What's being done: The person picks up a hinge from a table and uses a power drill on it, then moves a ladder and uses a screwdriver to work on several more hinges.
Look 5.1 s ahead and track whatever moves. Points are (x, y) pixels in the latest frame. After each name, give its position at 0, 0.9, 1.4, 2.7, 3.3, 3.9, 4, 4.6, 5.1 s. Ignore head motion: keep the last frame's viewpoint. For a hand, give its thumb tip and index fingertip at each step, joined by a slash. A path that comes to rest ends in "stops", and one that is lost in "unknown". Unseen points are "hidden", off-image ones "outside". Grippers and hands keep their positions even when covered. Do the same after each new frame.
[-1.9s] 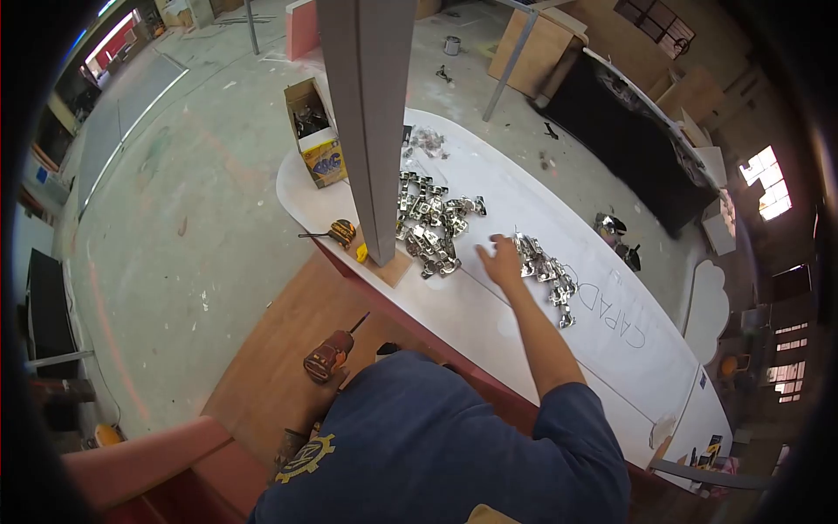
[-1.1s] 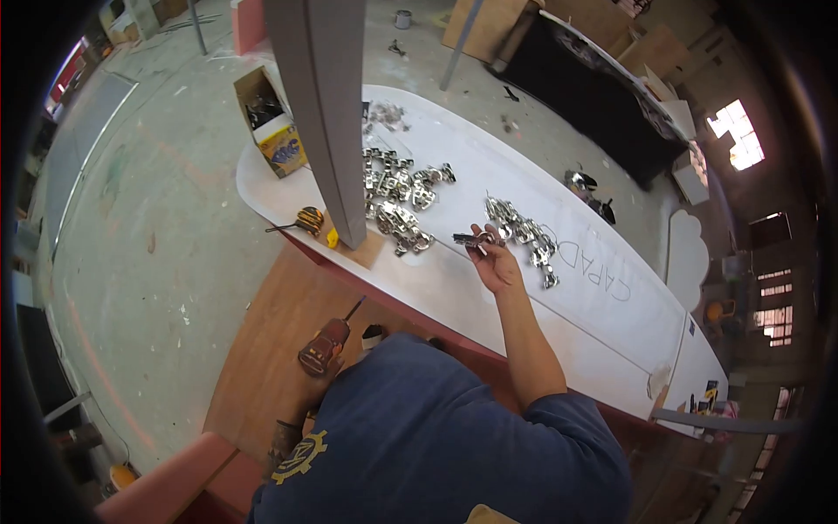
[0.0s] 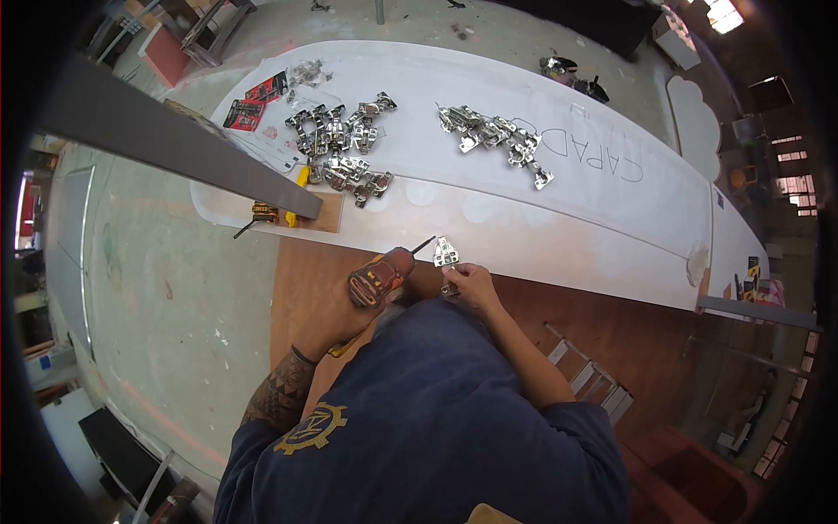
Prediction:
cordless power drill: (380, 276) (416, 269) (439, 245) (438, 246) (429, 253) (435, 251) (433, 252) (441, 256) (327, 300)
silver cabinet hinge: (446, 262) (444, 267) (446, 266) (450, 267) (446, 266) (446, 265) (445, 265) (446, 266) (477, 168)
left hand: (387, 299)/(376, 275) (426, 294)/(414, 275) (446, 270)/(428, 261) (452, 270)/(438, 254) (444, 275)/(432, 256) (451, 272)/(440, 256) (446, 273)/(437, 257) (442, 275)/(440, 257) (352, 314)/(342, 306)
right hand: (445, 269)/(445, 272) (443, 267)/(435, 278) (444, 270)/(442, 283) (447, 272)/(448, 284) (442, 272)/(444, 285) (441, 273)/(444, 285) (440, 273)/(444, 286) (442, 271)/(444, 285) (479, 187)/(487, 177)

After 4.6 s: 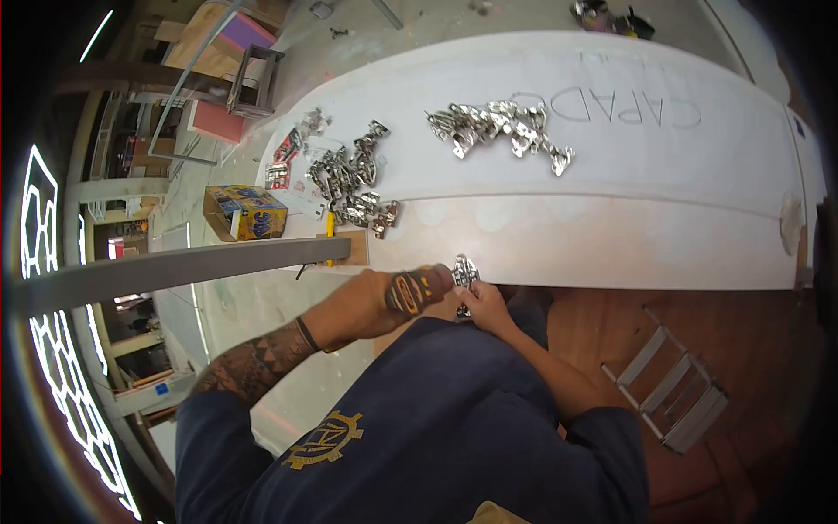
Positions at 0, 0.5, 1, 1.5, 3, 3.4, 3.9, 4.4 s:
cordless power drill: (416, 290) (339, 334) (361, 365) (339, 353) (369, 237) stops
silver cabinet hinge: (465, 282) (470, 173) (362, 150) (379, 171) (503, 337) (574, 387) (607, 452) (492, 484)
left hand: (411, 311)/(414, 291) (352, 346)/(349, 338) (367, 368)/(362, 363) (373, 328)/(363, 307) (376, 269)/(368, 231) (385, 241)/(367, 209) (446, 272)/(436, 269) (631, 391)/(640, 380)
right hand: (458, 289)/(467, 301) (476, 195)/(485, 179) (379, 167)/(357, 162) (388, 174)/(397, 169) (492, 343)/(494, 333) (563, 395)/(568, 380) (616, 454)/(610, 449) (508, 486)/(503, 478)

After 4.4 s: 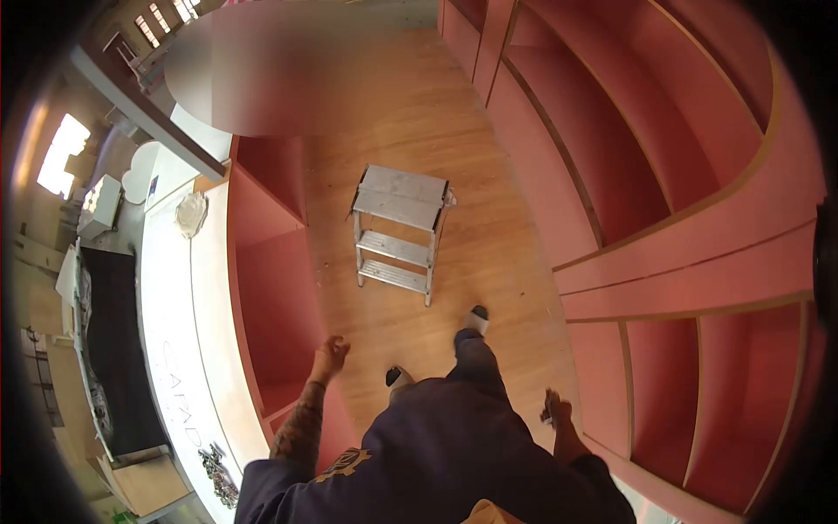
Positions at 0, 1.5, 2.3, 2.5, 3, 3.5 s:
silver cabinet hinge: (550, 407) (537, 99) (468, 16) (453, 7) (449, 6) (446, 6)
aluminium step ladder: (399, 225) (403, 205) (405, 144) stops
left hand: (350, 347)/(342, 339) (448, 194)/(432, 216) (407, 65)/(404, 72) (406, 79)/(404, 84) (359, 21)/(356, 26) (378, 4)/(374, 10)
right hand: (550, 387)/(542, 396) (535, 92)/(538, 102) (467, 13)/(471, 18) (454, 4)/(458, 8) (455, 11)/(457, 15) (441, 6)/(443, 9)

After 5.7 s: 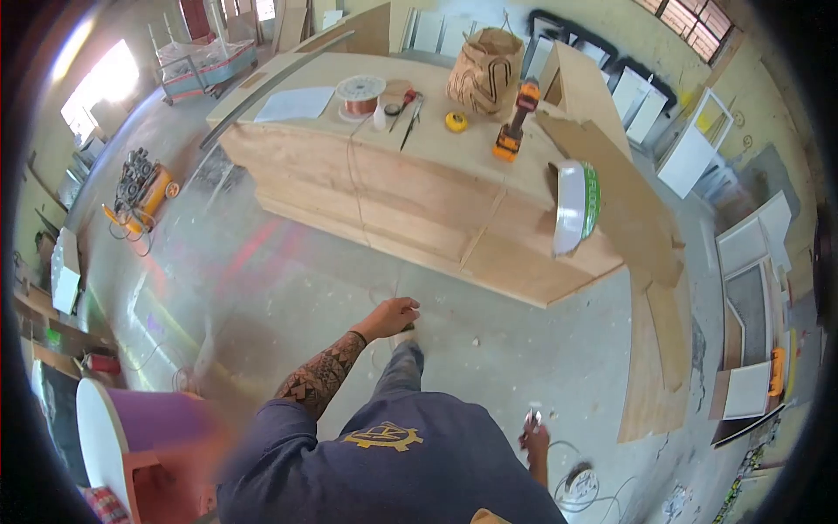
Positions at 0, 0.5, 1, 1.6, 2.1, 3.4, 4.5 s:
silver cabinet hinge: (533, 423) hidden hidden hidden hidden outside hidden
red and black screwdriver: (403, 106) (403, 106) (404, 103) (420, 187) (389, 472) outside hidden
left hand: (416, 315)/(417, 308) (443, 147)/(442, 144) (404, 125)/(402, 130) (421, 220)/(420, 211) (393, 464)/(391, 457) outside unknown
right hand: (525, 424)/(528, 425) (522, 380)/(528, 381) (526, 216)/(526, 213) (385, 239)/(379, 237) (424, 322)/(418, 316) outside unknown

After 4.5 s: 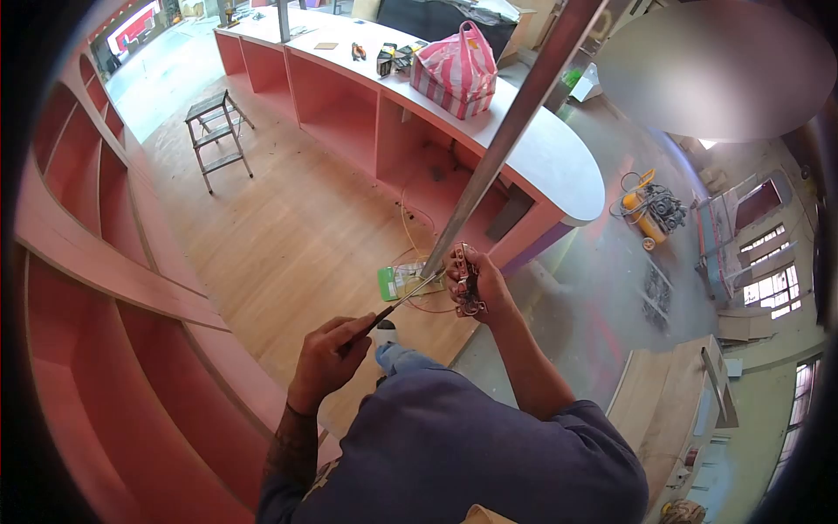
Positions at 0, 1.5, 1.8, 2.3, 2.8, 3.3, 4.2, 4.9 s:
silver cabinet hinge: (466, 280) (370, 173) (370, 182) (347, 184) (302, 163) (301, 117) (284, 82) (268, 64)
red and black screwdriver: (378, 320) (307, 179) (300, 171) (271, 179) (223, 157) (244, 104) (236, 55) (229, 45)
left hand: (364, 339)/(369, 315) (281, 207)/(300, 204) (285, 201)/(294, 203) (264, 213)/(268, 212) (225, 175)/(230, 189) (236, 140)/(237, 140) (233, 81)/(236, 81) (226, 67)/(228, 66)
right hand: (467, 249)/(454, 256) (365, 163)/(364, 169) (374, 158)/(374, 164) (348, 163)/(347, 171) (313, 136)/(304, 149) (308, 98)/(300, 109) (288, 72)/(281, 80) (272, 56)/(267, 64)

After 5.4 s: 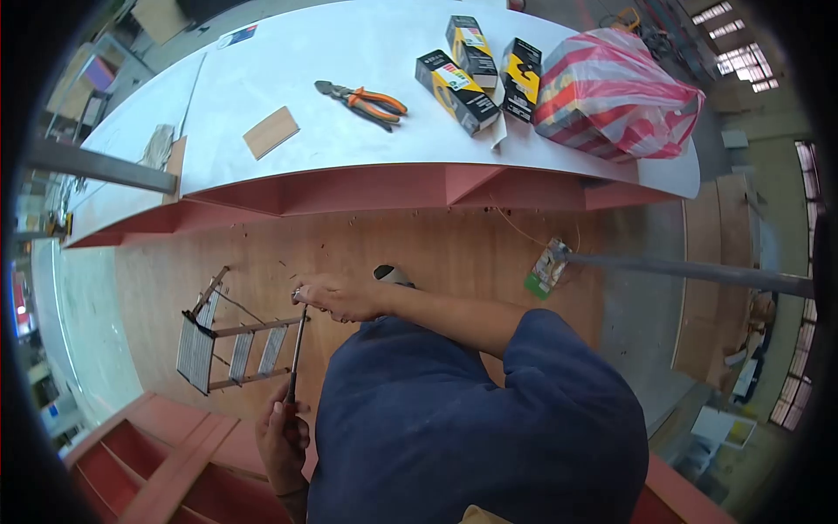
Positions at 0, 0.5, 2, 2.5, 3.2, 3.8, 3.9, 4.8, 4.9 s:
silver cabinet hinge: (309, 297) (314, 310) (274, 381) (278, 385) (266, 390) (270, 394) (276, 393) (260, 402) (246, 396)
red and black screwdriver: (292, 380) (273, 379) (245, 429) (245, 429) (246, 430) (251, 431) (253, 432) (236, 437) (227, 432)
left hand: (283, 405)/(286, 384) (265, 399)/(259, 380) (241, 444)/(240, 431) (243, 441)/(241, 431) (242, 448)/(241, 432) (247, 449)/(249, 437) (248, 447)/(248, 435) (237, 451)/(235, 437) (228, 445)/(226, 432)
right hand: (305, 297)/(300, 305) (305, 312)/(306, 315) (262, 384)/(264, 378) (264, 382)/(268, 382) (254, 391)/(258, 392) (256, 393)/(261, 393) (263, 393)/(269, 393) (235, 386)/(243, 390) (222, 379)/(230, 384)

